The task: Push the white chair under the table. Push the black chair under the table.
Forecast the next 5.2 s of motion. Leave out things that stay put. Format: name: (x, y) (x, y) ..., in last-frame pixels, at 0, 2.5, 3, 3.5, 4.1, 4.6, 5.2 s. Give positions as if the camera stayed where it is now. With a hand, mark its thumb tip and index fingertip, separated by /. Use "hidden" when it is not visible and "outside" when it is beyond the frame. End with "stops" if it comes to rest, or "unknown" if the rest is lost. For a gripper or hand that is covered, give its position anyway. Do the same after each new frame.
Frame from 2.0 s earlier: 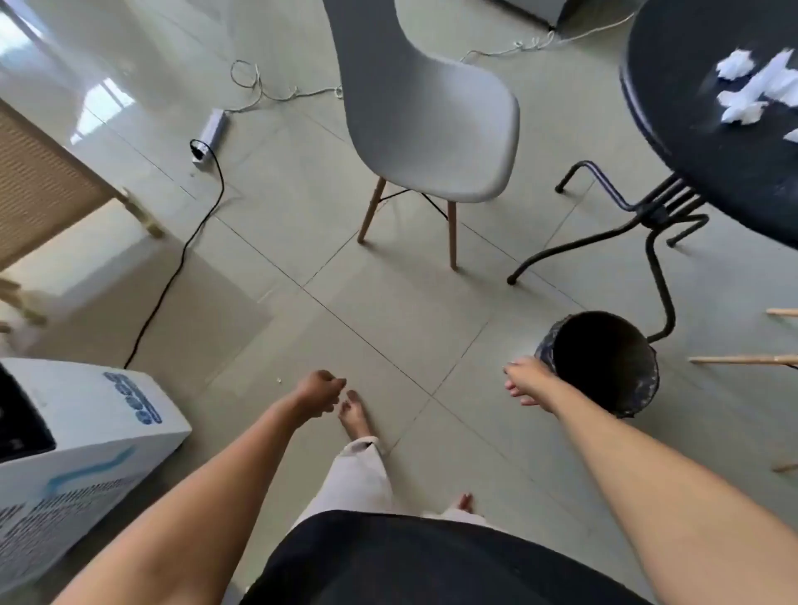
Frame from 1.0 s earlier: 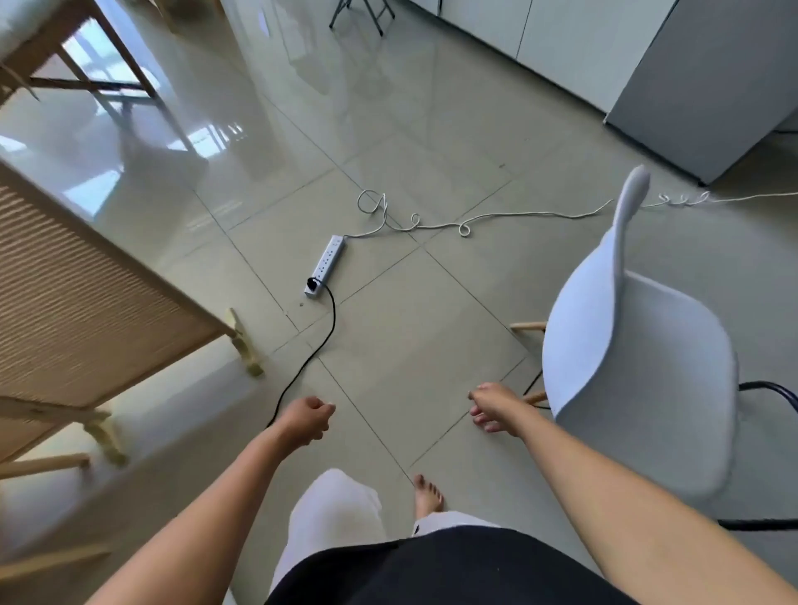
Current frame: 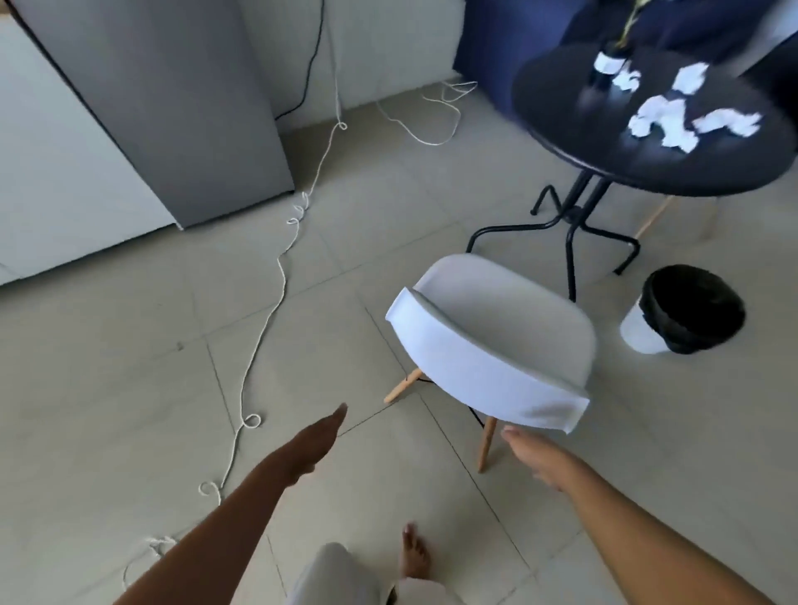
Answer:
white chair: (496, 347) (514, 245) (519, 243) (498, 252) stops
left hand: (345, 405)/(340, 409) (475, 171)/(473, 170) (491, 153)/(488, 159) (519, 329)/(525, 333) (537, 454)/(517, 459) (733, 455)/(729, 462) outside
right hand: (507, 428)/(504, 431) (575, 229)/(578, 228) (606, 241)/(600, 245) (618, 491)/(612, 468) outside outside outside

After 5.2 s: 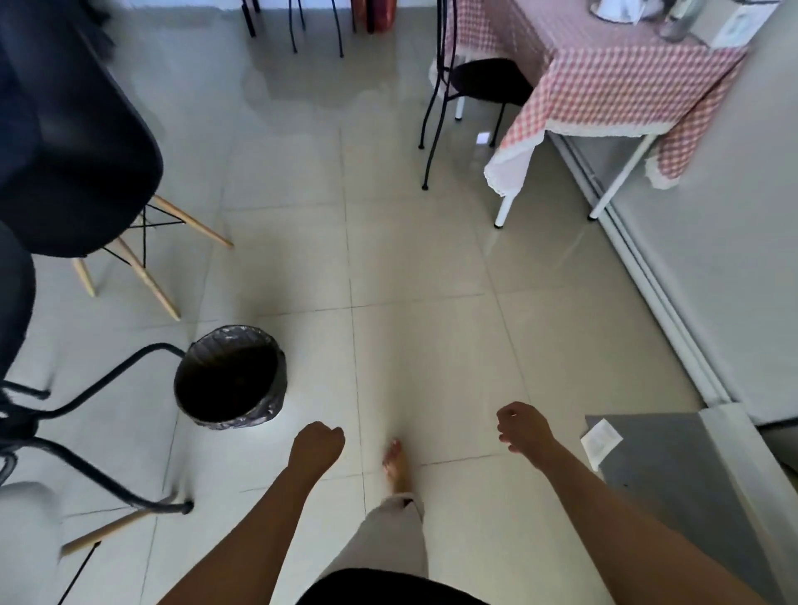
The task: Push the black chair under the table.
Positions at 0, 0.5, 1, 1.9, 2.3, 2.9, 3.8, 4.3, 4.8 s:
black chair with wooden legs: (77, 156) (77, 156) (77, 156) (77, 156) (77, 156) (77, 156) (81, 168) (77, 175) (58, 189)
left hand: (336, 435)/(331, 449) (326, 256)/(323, 255) (296, 155)/(295, 173) (227, 76)/(234, 85) (202, 81)/(207, 76) (149, 48)/(159, 50) (57, 20)/(71, 44) (52, 26)/(59, 43) outside/(1, 35)
right hand: (505, 419)/(497, 424) (453, 232)/(449, 231) (386, 116)/(384, 119) (263, 30)/(261, 33) (199, 30)/(199, 36) (104, 21)/(109, 19) (12, 27)/(9, 46) (2, 21)/(2, 32) outside

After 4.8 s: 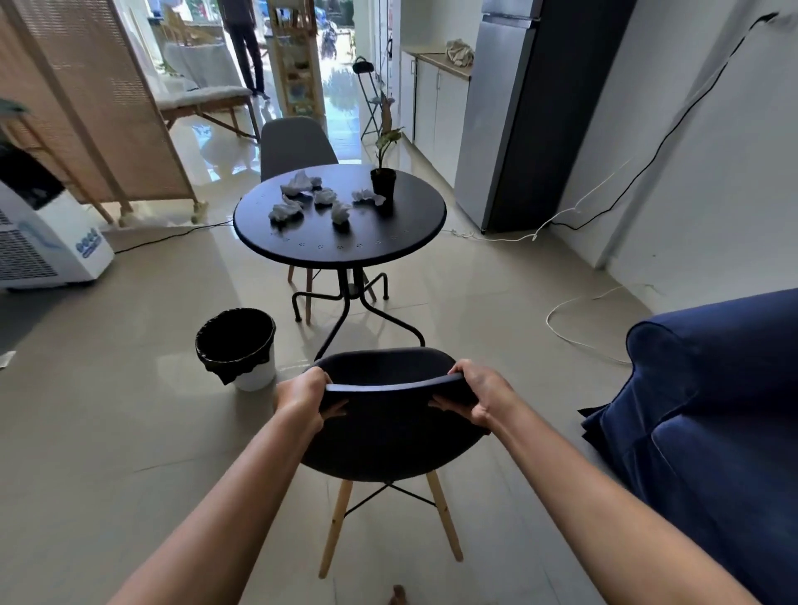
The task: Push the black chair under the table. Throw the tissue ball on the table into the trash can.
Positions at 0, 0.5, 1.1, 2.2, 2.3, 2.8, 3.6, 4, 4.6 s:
black chair with wooden legs: (389, 414) (372, 349) (370, 343) stops
left hand: (329, 386)/(329, 380) (340, 321)/(339, 321) (347, 314)/(345, 318) outside outside outside outside (18, 297)/(1, 294) (153, 216)/(142, 213)
right hand: (445, 376)/(445, 374) (427, 306)/(425, 308) (429, 297)/(425, 305) (399, 515)/(392, 519) (374, 549)/(370, 554) (242, 522)/(236, 537) (111, 338)/(104, 343) (133, 279)/(131, 284) (193, 220)/(203, 225)

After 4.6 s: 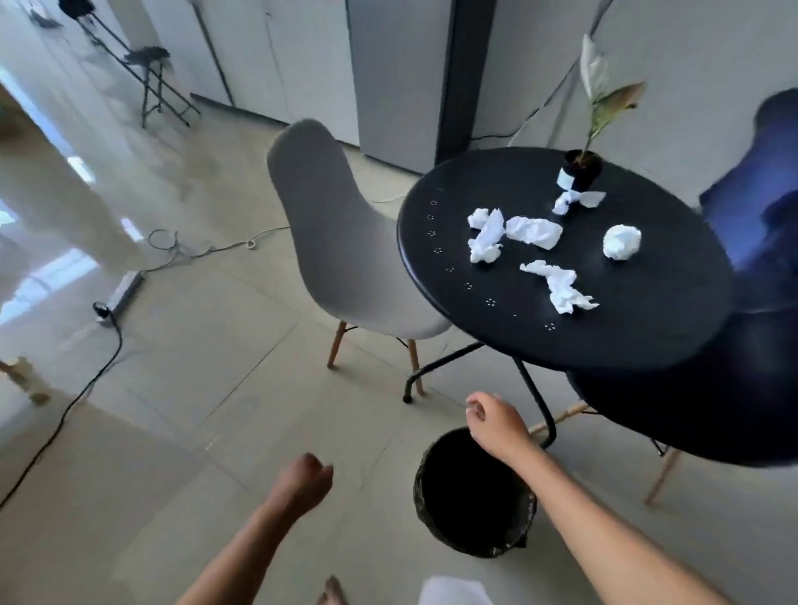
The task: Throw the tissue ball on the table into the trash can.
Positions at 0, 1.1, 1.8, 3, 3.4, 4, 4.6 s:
long crumpled tissue: (487, 238) (488, 235) (536, 332) (487, 444) hidden hidden hidden
twisted crumpled tissue: (561, 287) (538, 272) (558, 392) (500, 457) hidden hidden hidden
left hand: (326, 468)/(319, 485) (468, 260)/(495, 251) (499, 341)/(523, 354) (477, 455)/(501, 458) (541, 411)/(572, 404) (487, 232)/(506, 209) (480, 223)/(493, 220)
right hand: (470, 409)/(466, 404) (566, 305)/(531, 266) (557, 399)/(561, 396) (508, 497)/(526, 493) (572, 436)/(604, 428) (551, 259)/(581, 233) (518, 233)/(516, 224)

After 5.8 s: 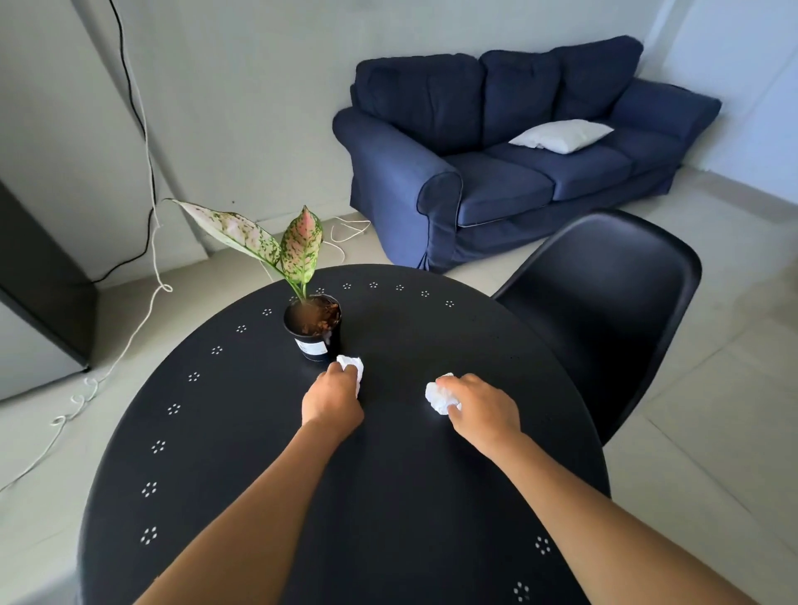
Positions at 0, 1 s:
knot-shaped crumpled tissue: (350, 371) outside
round tissue ball: (443, 394) outside
left hand: (346, 399)/(349, 379) outside
right hand: (456, 402)/(439, 380) outside

